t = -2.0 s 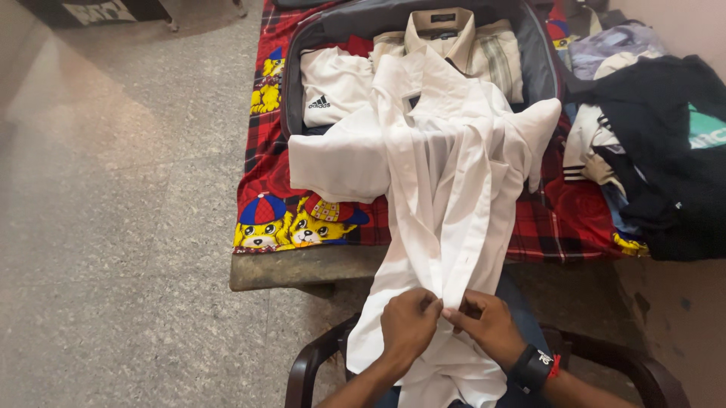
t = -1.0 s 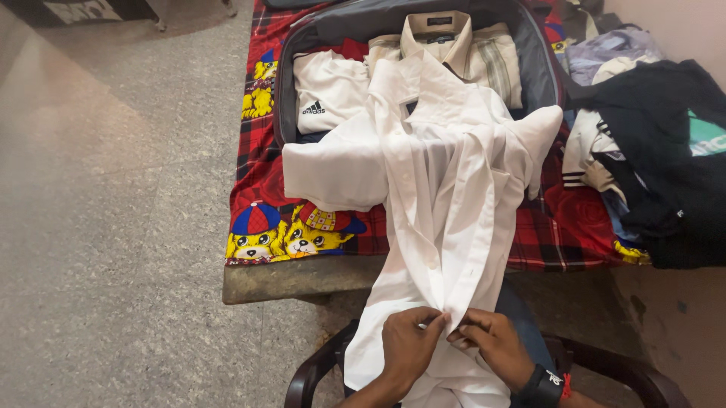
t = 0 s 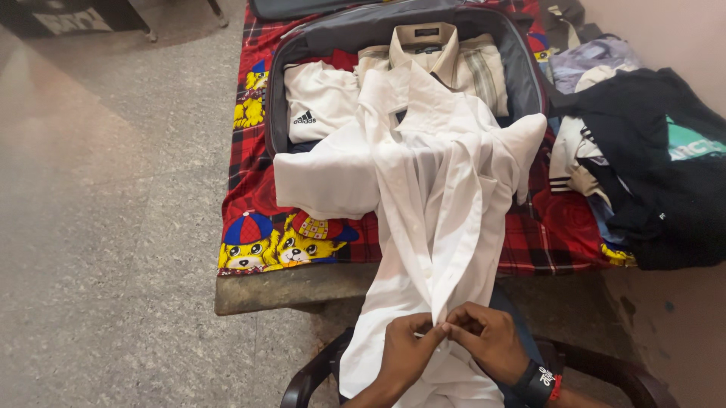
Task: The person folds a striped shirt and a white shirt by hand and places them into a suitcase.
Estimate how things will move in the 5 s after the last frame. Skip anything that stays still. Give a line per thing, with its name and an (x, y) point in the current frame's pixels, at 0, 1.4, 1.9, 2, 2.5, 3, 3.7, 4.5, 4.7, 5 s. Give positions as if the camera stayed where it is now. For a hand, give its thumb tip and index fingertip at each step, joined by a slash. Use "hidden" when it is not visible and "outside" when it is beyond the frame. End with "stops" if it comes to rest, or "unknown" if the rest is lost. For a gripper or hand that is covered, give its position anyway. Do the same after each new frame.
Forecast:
left hand: (446, 328)/(443, 332) (438, 332)/(427, 342) (436, 324)/(431, 336) (436, 324)/(430, 338) (434, 327)/(429, 347) (434, 325)/(432, 343) (434, 322)/(434, 335) (435, 314)/(426, 320) (419, 276)/(413, 275) (413, 272)/(406, 266)
right hand: (447, 328)/(450, 326) (439, 334)/(443, 329) (441, 334)/(442, 326) (440, 334)/(437, 325) (438, 336)/(436, 328) (442, 334)/(439, 328) (443, 324)/(440, 327) (434, 276)/(447, 276) (430, 275)/(443, 273) (437, 276)/(442, 277)

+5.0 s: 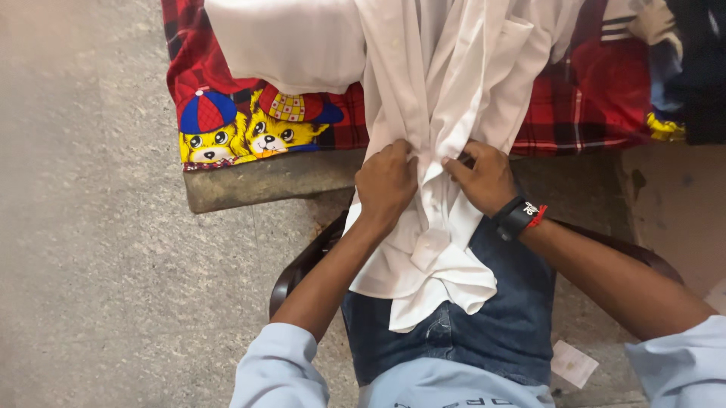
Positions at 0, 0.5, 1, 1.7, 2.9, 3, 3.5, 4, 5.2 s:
left hand: (416, 160)/(408, 153) (406, 158)/(406, 157) (421, 158)/(414, 158) (432, 159)/(428, 158) (436, 162)/(436, 160) (436, 160)/(436, 159) (430, 158)/(430, 152) (429, 162)/(430, 159) (432, 161)/(431, 160)

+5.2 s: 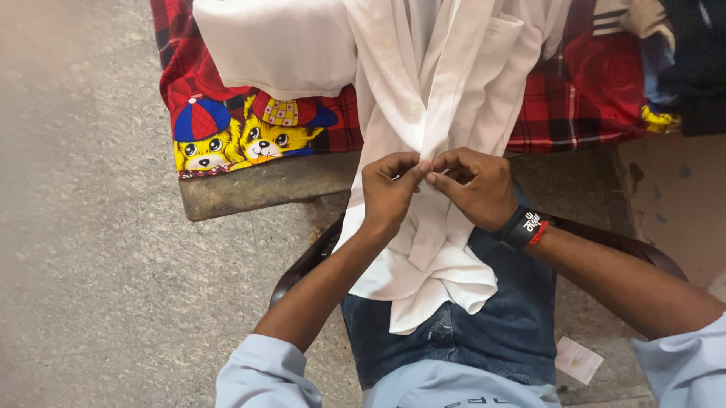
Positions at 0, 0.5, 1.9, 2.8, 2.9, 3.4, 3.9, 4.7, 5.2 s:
white button-up shirt: (432, 91) (433, 92) (436, 116) stops
left hand: (427, 163)/(426, 162) (431, 164)/(430, 163) (438, 170)/(435, 181) (432, 161)/(424, 161) (429, 159)/(423, 161) (425, 160)/(418, 159) (426, 160)/(422, 158) (436, 166)/(433, 160) (431, 164)/(429, 158)
right hand: (432, 176)/(436, 166) (437, 167)/(440, 159) (446, 159)/(439, 156) (446, 163)/(441, 161) (446, 163)/(440, 160) (444, 163)/(441, 156) (450, 168)/(440, 161) (439, 169)/(448, 162) (441, 169)/(444, 159)

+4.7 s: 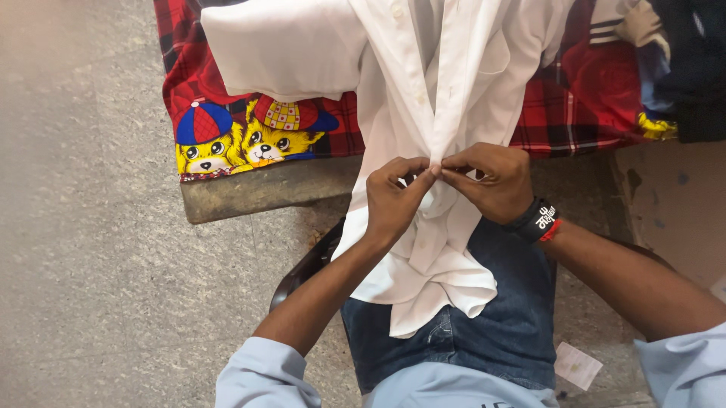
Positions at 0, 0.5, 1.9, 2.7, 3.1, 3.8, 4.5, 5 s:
white button-up shirt: (436, 122) (436, 122) (442, 124) (441, 136) stops
left hand: (436, 169)/(433, 163) (431, 167)/(430, 161) (468, 213)/(459, 214) (432, 164)/(433, 159) (434, 165)/(418, 144) (431, 165)/(430, 150) stops
right hand: (440, 172)/(448, 165) (441, 172)/(445, 162) (456, 152)/(464, 148) (452, 160)/(457, 157) (452, 162)/(454, 154) (450, 165)/(453, 157) (453, 165)/(453, 156) (445, 164)/(448, 148)

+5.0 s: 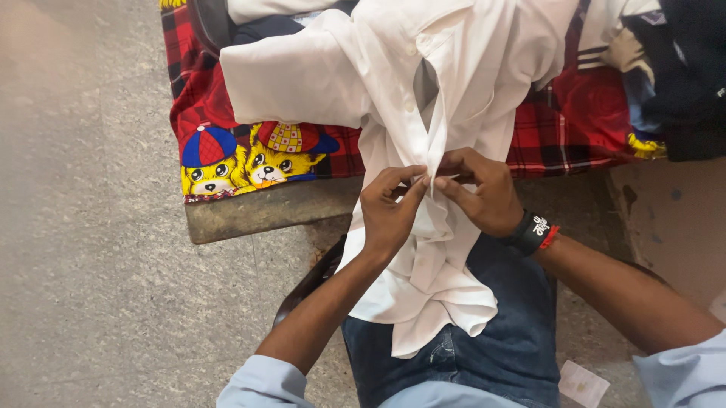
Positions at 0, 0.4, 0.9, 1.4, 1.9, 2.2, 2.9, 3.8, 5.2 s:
white button-up shirt: (433, 156) (432, 155) (431, 155) (432, 155) (431, 154) (431, 155) (432, 161) (441, 208) (453, 203)
left hand: (427, 180)/(425, 168) (426, 179)/(421, 169) (426, 180)/(422, 168) (425, 181)/(422, 169) (435, 183)/(431, 172) (426, 179)/(427, 172) (442, 201)/(440, 189) (463, 323)/(479, 313) (451, 206)/(440, 197)
right hand: (439, 181)/(441, 166) (441, 177)/(438, 172) (442, 182)/(440, 174) (452, 176)/(439, 170) (434, 184)/(441, 173) (430, 188)/(437, 174) (447, 167)/(463, 148) (511, 223)/(482, 233) (498, 205)/(507, 201)

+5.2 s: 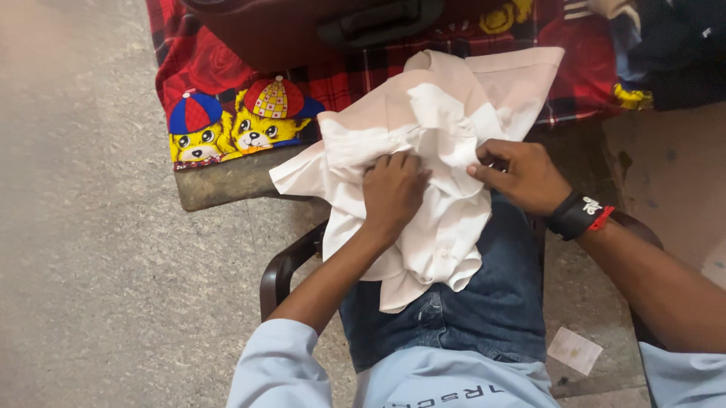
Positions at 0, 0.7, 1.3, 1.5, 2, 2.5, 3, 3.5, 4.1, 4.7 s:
left hand: (428, 174)/(417, 165) (429, 180)/(426, 182) (426, 181)/(423, 179) (423, 180)/(423, 174) (426, 183)/(423, 179) (439, 195)/(428, 188) (425, 183)/(424, 178) (426, 187)/(429, 188) (406, 188)/(403, 179) (397, 184)/(399, 182)
right hand: (471, 169)/(480, 166) (446, 177)/(440, 174) (451, 177)/(437, 171) (446, 183)/(438, 175) (444, 183)/(439, 173) (438, 189)/(445, 178) (438, 190)/(441, 173) (445, 185)/(441, 180) (451, 172)/(450, 159) (449, 183)/(456, 160)

